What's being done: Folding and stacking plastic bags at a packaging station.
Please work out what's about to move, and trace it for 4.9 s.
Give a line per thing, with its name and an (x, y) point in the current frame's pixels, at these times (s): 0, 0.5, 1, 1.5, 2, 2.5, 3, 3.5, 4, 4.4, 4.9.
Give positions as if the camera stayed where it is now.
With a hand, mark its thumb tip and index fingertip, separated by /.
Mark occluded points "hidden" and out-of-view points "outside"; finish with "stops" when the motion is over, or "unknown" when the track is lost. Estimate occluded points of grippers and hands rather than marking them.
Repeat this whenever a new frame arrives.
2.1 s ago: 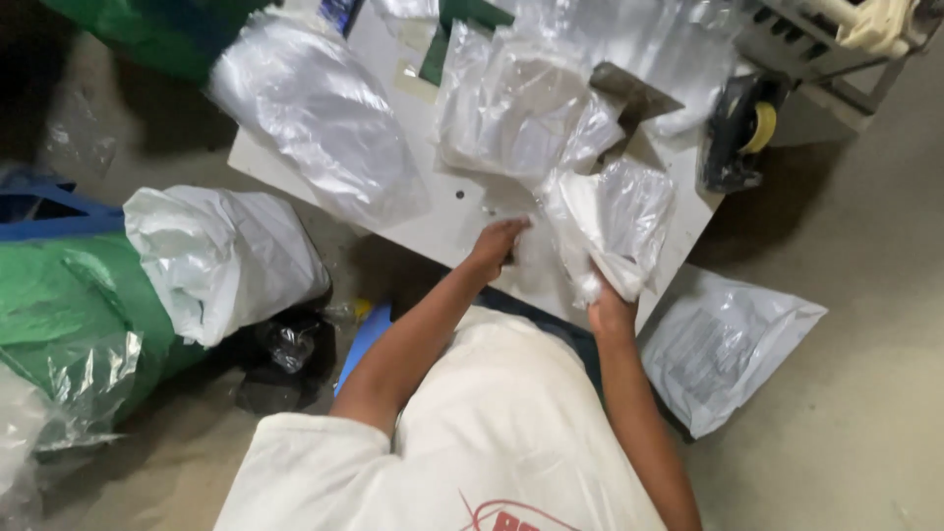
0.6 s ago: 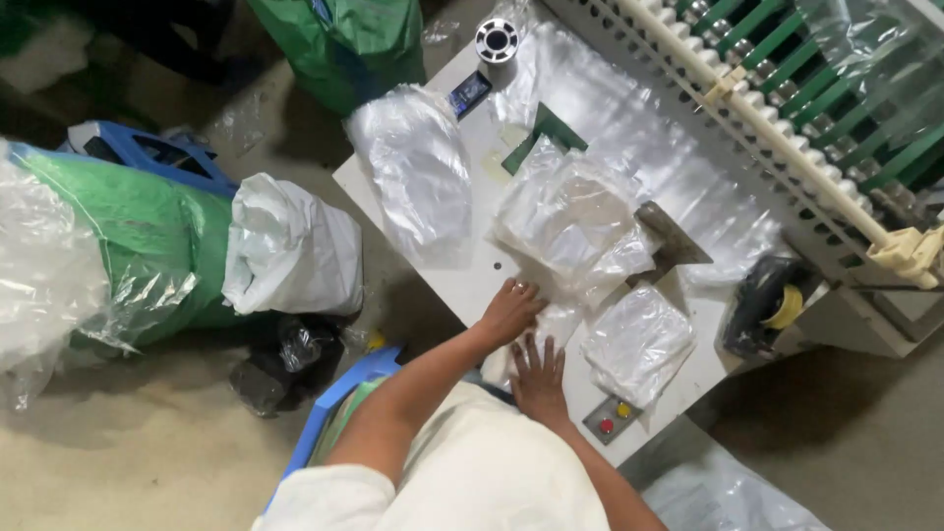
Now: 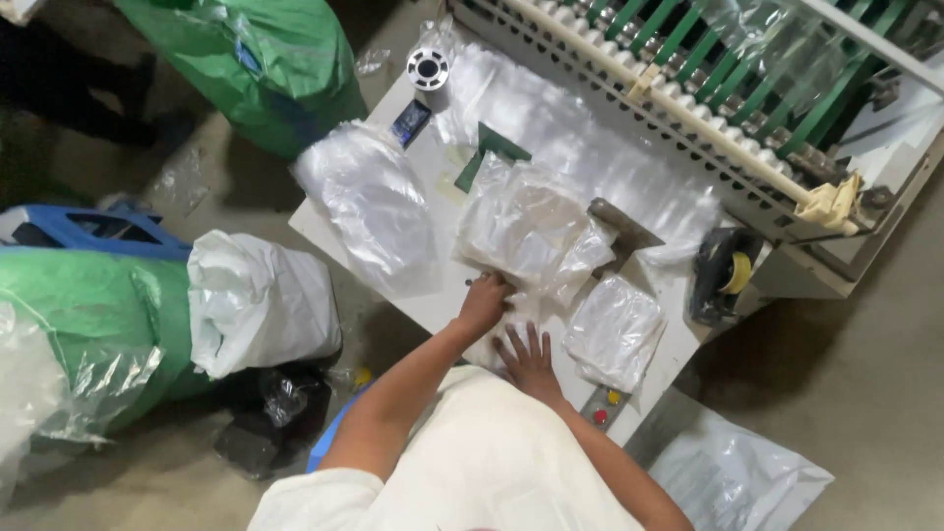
folded bundle of plastic bags: (516, 327) (513, 336) (512, 343) (520, 317) (523, 321) (523, 321) (529, 320) (529, 318) (547, 327) (562, 342) (524, 347)
left hand: (511, 306)/(513, 295) (517, 314)/(516, 307) (512, 328)/(505, 319) (534, 339)/(536, 335) (541, 349)/(540, 350) (549, 350)/(551, 354) (545, 354)/(549, 351) (549, 354)/(551, 353) (568, 347)/(567, 349) (566, 349)/(563, 345) (512, 327)/(509, 327)
right hand: (500, 358)/(496, 328) (525, 321)/(533, 311) (534, 322)/(542, 312) (721, 283)/(724, 285) (726, 281)/(729, 287) (710, 323)/(709, 320) (726, 314)/(716, 327) (688, 327)/(684, 340) (578, 343)/(587, 365) (566, 341)/(563, 359) (524, 333)/(532, 337)

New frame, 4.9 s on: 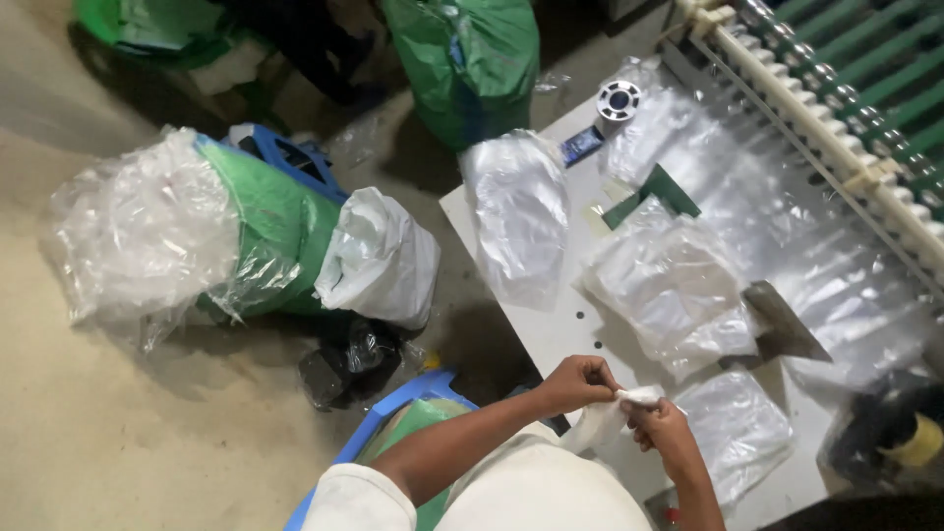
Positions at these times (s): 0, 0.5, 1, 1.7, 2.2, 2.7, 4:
folded bundle of plastic bags: (612, 413) (589, 401) (620, 416) (664, 444) (689, 444) (736, 438) (736, 438)
left hand: (614, 387)/(610, 386) (597, 367)/(590, 358) (636, 400)/(627, 392) (696, 401)/(678, 411) (718, 400)/(710, 403) (621, 194)/(633, 203) (681, 375)/(679, 349)
right hand: (621, 399)/(627, 407) (624, 411)/(633, 405) (926, 506)/(925, 507) (780, 471)/(765, 476) (718, 430)/(727, 444) (787, 406)/(820, 410) unknown

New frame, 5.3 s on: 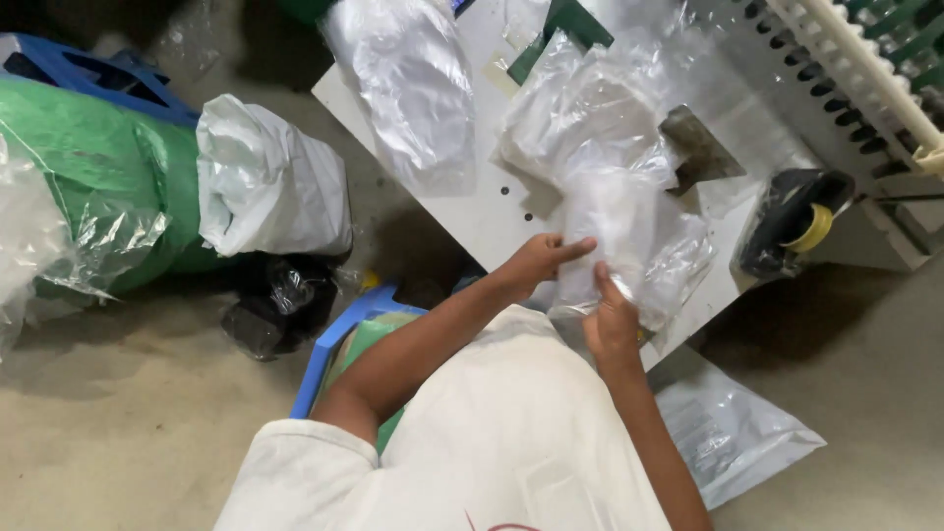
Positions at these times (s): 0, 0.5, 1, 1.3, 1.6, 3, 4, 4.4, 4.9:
folded bundle of plastic bags: (608, 236) (645, 235) (633, 254) (657, 274) (582, 257) (604, 306) (601, 310) (579, 338) (587, 267)
clear plastic wrapper bag: hidden hidden (440, 144) (453, 154) (483, 202) hidden hidden hidden (550, 242)
left hand: (594, 241)/(570, 234) (580, 333)/(623, 286) (462, 176)/(445, 174) (472, 186)/(460, 174) (545, 221)/(537, 225) (624, 277)/(609, 257) (573, 328)/(559, 328) (558, 322)/(568, 267) (593, 251)/(577, 244)
right hand: (601, 261)/(605, 248) (615, 259)/(625, 254) (602, 268)/(625, 256) (624, 285)/(650, 277) (578, 276)/(598, 264) (608, 319)/(605, 296) (636, 345)/(644, 307) (594, 345)/(573, 325) (596, 285)/(610, 268)

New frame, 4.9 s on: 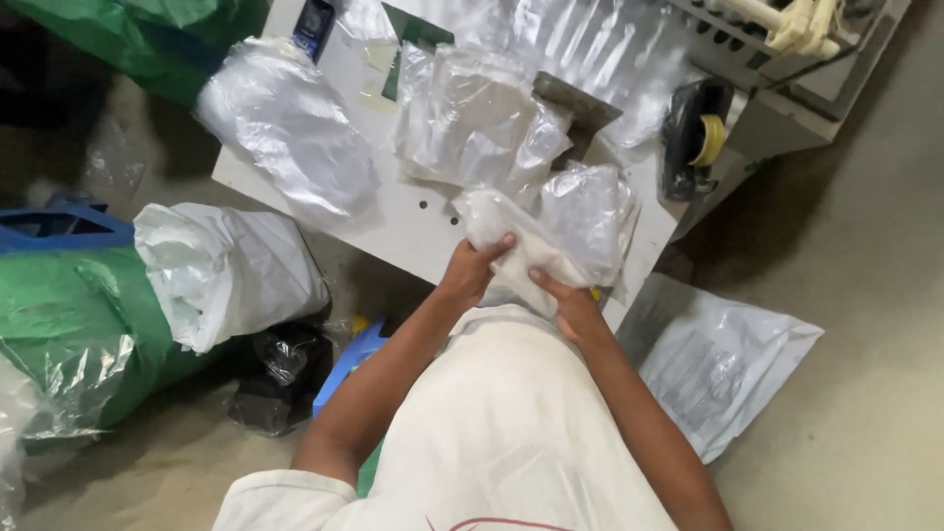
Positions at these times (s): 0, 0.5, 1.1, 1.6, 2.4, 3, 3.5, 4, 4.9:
folded bundle of plastic bags: (519, 248) (563, 217) (499, 248) (478, 247) (522, 243) (501, 238) (541, 254) (571, 278) (520, 255)
clear plastic wrapper bag: hidden hidden hidden hidden (345, 151) (380, 217) (393, 246) stops
left hand: (518, 232)/(508, 228) (465, 272)/(469, 261) (484, 262)/(482, 226) (458, 253)/(429, 205) (377, 180)/(365, 174) (464, 230)/(461, 214) (534, 250)/(528, 246) (545, 238)/(532, 241) (556, 257)/(556, 235)
right hand: (528, 263)/(541, 242) (560, 253)/(573, 236) (491, 265)/(528, 253) (484, 259)/(504, 242) (509, 266)/(524, 252) (525, 240)/(537, 231) (594, 247)/(598, 236) (591, 284)/(582, 276) (561, 237)/(564, 229)

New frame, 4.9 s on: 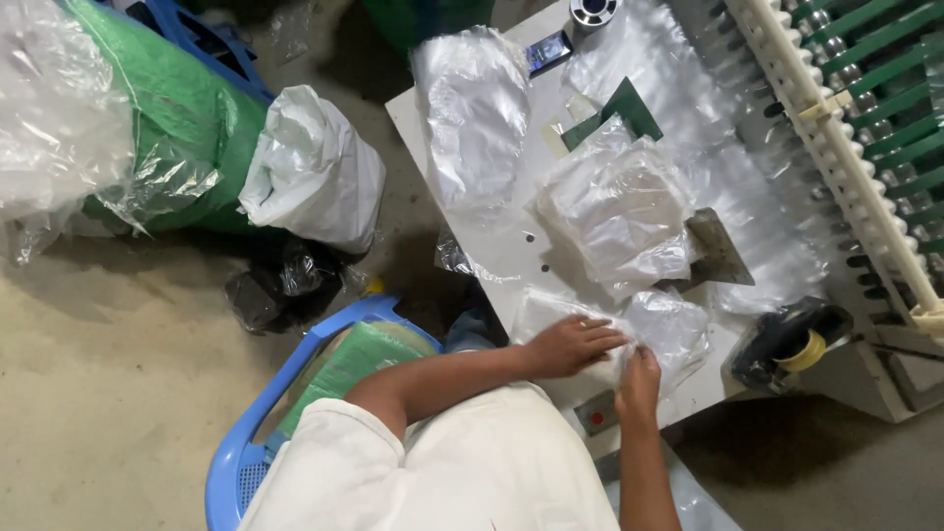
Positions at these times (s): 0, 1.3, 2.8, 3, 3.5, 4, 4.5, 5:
folded bundle of plastic bags: (575, 336) (556, 334) (578, 319) (583, 321) (576, 321) (606, 379) (647, 347) (647, 347)
left hand: (609, 360)/(621, 342) (562, 315)/(565, 306) (591, 350)/(596, 345) (593, 356)/(599, 352) (589, 361)/(597, 357) (630, 360)/(632, 346) (568, 245)/(557, 229) (506, 267)/(501, 260)
right hand: (618, 344)/(621, 339) (537, 336)/(563, 313) (748, 396)/(736, 405) (750, 403)/(737, 411) (731, 397)/(718, 407) (637, 370)/(632, 386) (655, 340)/(683, 334) (546, 362)/(556, 357)

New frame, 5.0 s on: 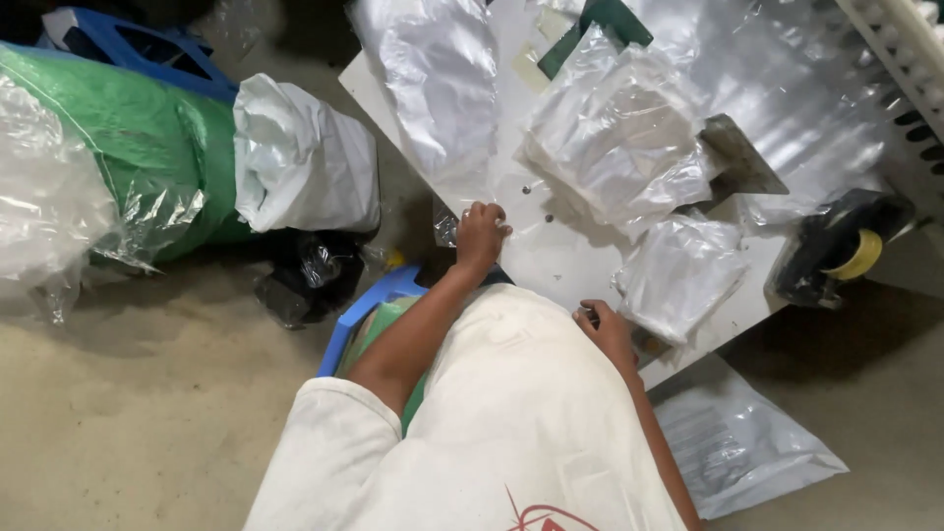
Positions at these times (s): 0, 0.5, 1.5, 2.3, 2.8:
clear plastic wrapper bag: (463, 214) (467, 184) hidden hidden hidden
left hand: (511, 221)/(503, 216) (472, 210)/(454, 208) (530, 134)/(517, 133) (546, 266)/(539, 258) (622, 389)/(604, 377)
right hand: (570, 312)/(581, 303) (571, 279)/(573, 274) (565, 281)/(566, 307) (630, 360)/(638, 363) (791, 395)/(801, 388)

